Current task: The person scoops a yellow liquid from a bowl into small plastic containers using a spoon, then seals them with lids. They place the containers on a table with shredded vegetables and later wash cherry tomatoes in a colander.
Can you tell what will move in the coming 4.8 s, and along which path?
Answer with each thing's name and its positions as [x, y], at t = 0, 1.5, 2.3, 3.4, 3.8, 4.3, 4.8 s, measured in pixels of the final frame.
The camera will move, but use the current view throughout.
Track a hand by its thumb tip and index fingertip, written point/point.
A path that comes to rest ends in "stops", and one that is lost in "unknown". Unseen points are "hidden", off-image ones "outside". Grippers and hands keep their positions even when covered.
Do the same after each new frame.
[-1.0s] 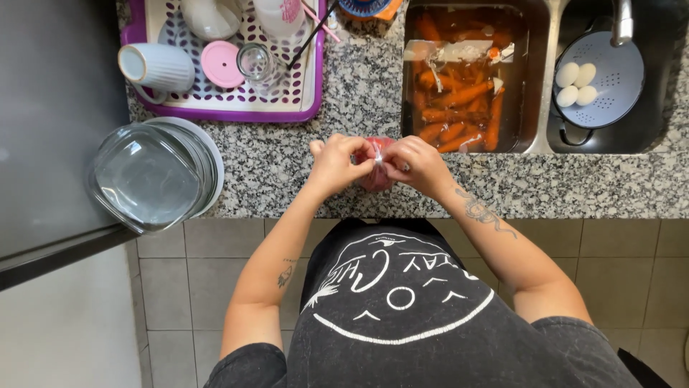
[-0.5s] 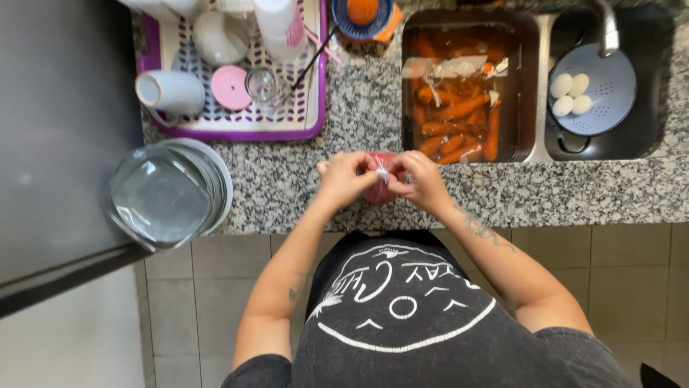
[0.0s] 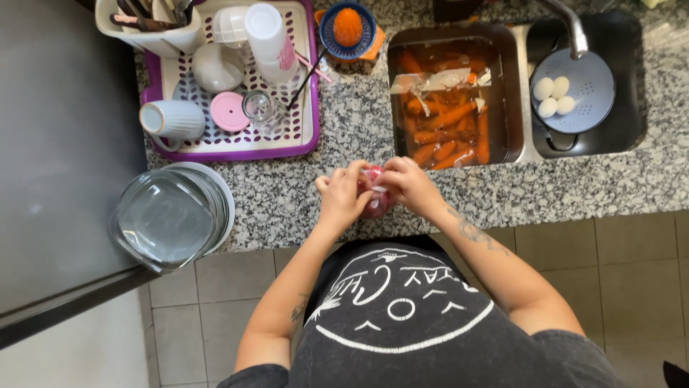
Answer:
clear plastic bag of cherry tomatoes: [375, 192] [350, 176] [340, 162] [364, 201] [357, 203] [360, 200] [371, 202]
left hand: [370, 196]/[367, 169] [325, 171]/[334, 167] unknown
right hand: [383, 181]/[380, 181] [350, 200]/[361, 194] [365, 189]/[377, 132] [368, 225]/[361, 186] [347, 185]/[356, 182] [351, 197]/[347, 185] [359, 198]/[356, 188]

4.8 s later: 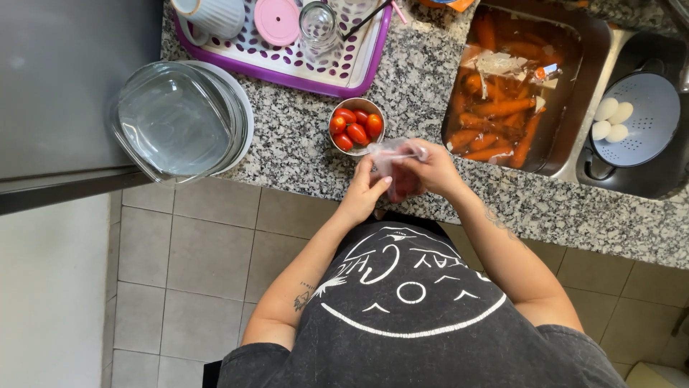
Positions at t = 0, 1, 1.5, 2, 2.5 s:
clear plastic bag of cherry tomatoes: [401, 170] [396, 57] stops
small white bowl: [356, 126] [418, 152] [684, 156] outside outside
left hand: [387, 176]/[379, 149] [393, 158]/[398, 125] outside outside outside
right hand: [395, 164]/[396, 152] [469, 128]/[467, 114] outside outside outside

